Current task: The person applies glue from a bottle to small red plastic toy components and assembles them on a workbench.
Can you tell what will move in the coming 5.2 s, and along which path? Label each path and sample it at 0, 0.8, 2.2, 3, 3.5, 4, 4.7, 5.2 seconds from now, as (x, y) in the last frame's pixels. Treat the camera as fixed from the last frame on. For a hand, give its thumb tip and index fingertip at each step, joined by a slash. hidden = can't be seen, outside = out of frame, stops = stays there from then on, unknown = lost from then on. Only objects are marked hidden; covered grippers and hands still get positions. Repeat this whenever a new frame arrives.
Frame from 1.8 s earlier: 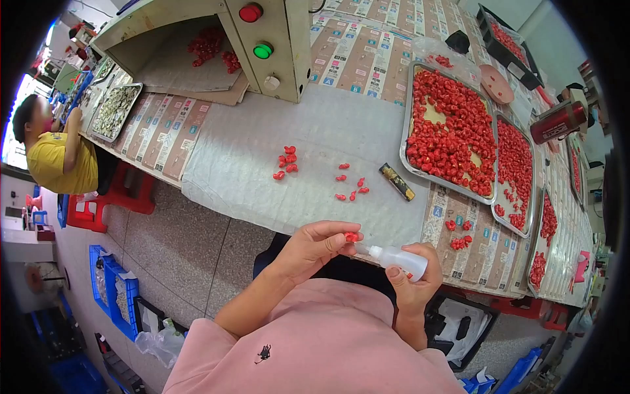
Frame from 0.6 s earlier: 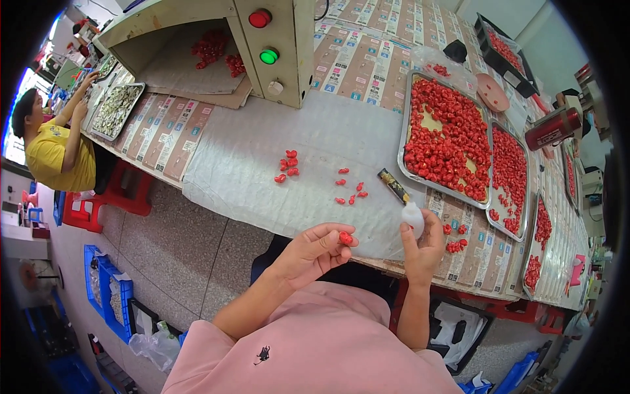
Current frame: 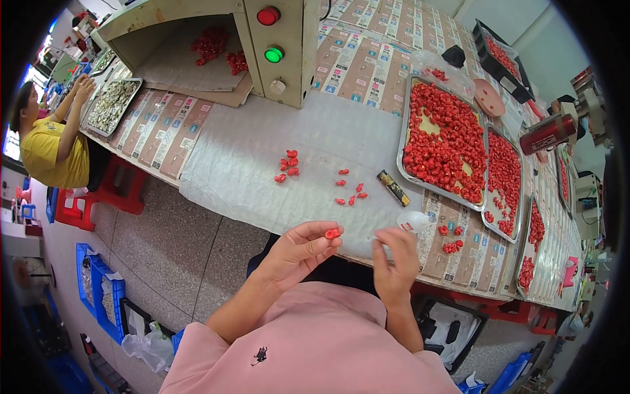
red plastic toy body: (333, 233) (325, 238) (347, 260) (352, 263) stops
small red plastic toy part: (340, 202) (352, 200) (353, 260) (354, 263) stops
left hand: (324, 240)/(334, 225) (316, 246)/(324, 229) (344, 266)/(349, 250) (349, 270)/(352, 260) (349, 268)/(352, 257) unknown
right hand: (383, 244)/(387, 233) (354, 219)/(352, 210) (354, 266)/(362, 257) (358, 268)/(366, 264) (358, 266)/(366, 263) (356, 265)/(365, 263) (359, 267)/(363, 256) (361, 267)/(362, 262)

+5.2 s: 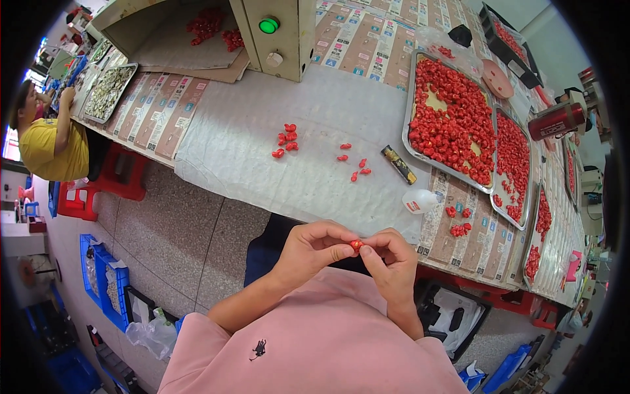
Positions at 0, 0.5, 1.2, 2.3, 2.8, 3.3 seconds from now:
red plastic toy body: (355, 245) (355, 242) (358, 233) (358, 229) hidden hidden
small red plastic toy part: (358, 245) (358, 242) (360, 233) (360, 229) hidden hidden
left hand: (351, 250)/(356, 239) (351, 248)/(357, 238) (354, 238)/(358, 230) (355, 235)/(359, 227) unknown
right hand: (364, 248)/(365, 243) (360, 245)/(363, 244) (364, 235)/(366, 235) (364, 231)/(365, 232) unknown

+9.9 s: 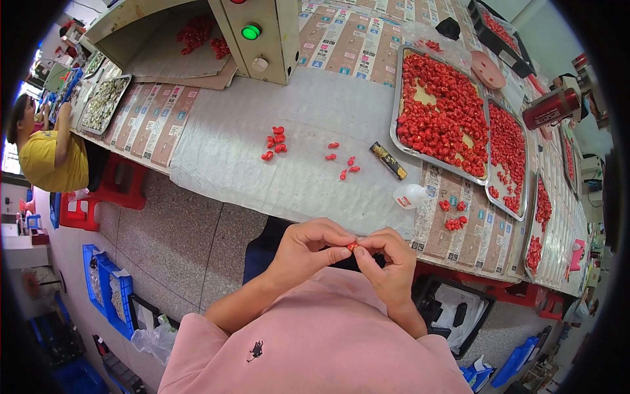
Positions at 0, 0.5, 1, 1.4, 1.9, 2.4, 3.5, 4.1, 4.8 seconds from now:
red plastic toy body: (351, 247) (353, 245) (356, 243) (355, 244) (355, 246) (355, 248) (354, 246) (354, 233) (348, 211)
small red plastic toy part: (354, 247) (356, 246) (359, 244) (358, 245) (357, 246) (358, 249) (357, 246) (356, 233) (349, 211)
left hand: (346, 253)/(352, 242) (348, 252)/(354, 242) (348, 252)/(355, 237) (348, 251)/(355, 237) (348, 252)/(352, 241) (350, 255)/(352, 245) (349, 249)/(355, 240) (348, 238)/(354, 229) (343, 214)/(348, 207)
right hand: (358, 251)/(362, 246) (359, 250)/(363, 244) (362, 251)/(367, 242) (360, 252)/(367, 244) (360, 253)/(365, 245) (360, 255)/(365, 247) (361, 250)/(363, 244) (359, 236)/(361, 234) (354, 215)/(355, 213)

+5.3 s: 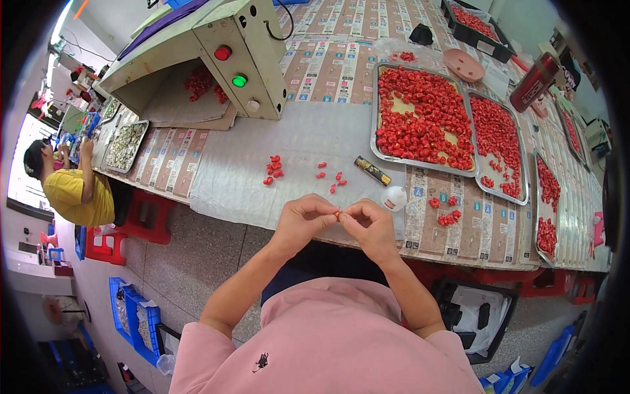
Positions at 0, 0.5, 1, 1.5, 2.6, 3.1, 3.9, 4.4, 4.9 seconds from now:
red plastic toy body: (338, 214) (336, 209) (343, 204) (346, 204) (345, 204) (343, 203) (352, 211) (347, 202) (348, 206)
left hand: (335, 219)/(337, 212) (333, 215)/(336, 208) (341, 209)/(342, 203) (344, 209)/(344, 202) (342, 208)/(342, 200) (341, 210)/(341, 202) (348, 214)/(349, 207) stops
right hand: (343, 217)/(346, 217) (341, 212)/(344, 213) (349, 205)/(351, 207) (351, 204)/(353, 206) (349, 202)/(350, 204) (348, 204)/(350, 207) (357, 209)/(359, 212) (354, 203)/(355, 206) (352, 206)/(353, 209)

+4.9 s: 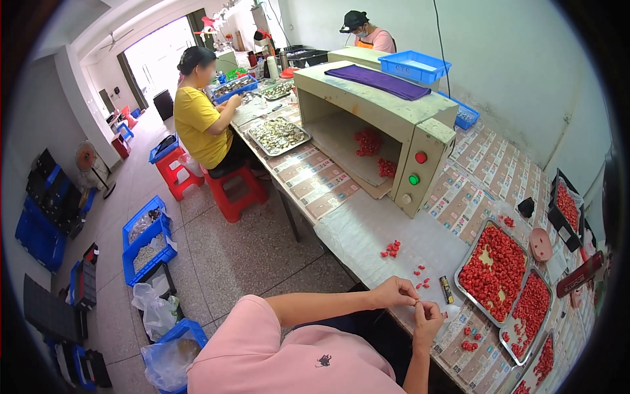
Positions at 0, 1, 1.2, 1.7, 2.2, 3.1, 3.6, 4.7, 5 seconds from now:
red plastic toy body: (417, 301) (412, 304) (412, 304) (411, 304) (411, 305) (403, 316) (401, 324) (394, 330) (393, 330)
small red plastic toy part: hidden (412, 304) (412, 305) (413, 305) (412, 305) (406, 320) (402, 327) (395, 332) (394, 332)
left hand: (412, 304)/(416, 300) (408, 305)/(413, 302) (409, 304)/(413, 302) (409, 305)/(414, 302) (408, 305)/(413, 303) (399, 315)/(403, 312) (397, 325)/(402, 320) (389, 333)/(398, 327) (389, 333)/(396, 327)
right hand: (420, 303)/(419, 305) (413, 309)/(414, 308) (413, 308)/(414, 309) (414, 309)/(414, 308) (414, 308)/(414, 309) (406, 325)/(407, 321) (402, 331)/(406, 327) (396, 334)/(398, 334) (395, 336)/(396, 335)

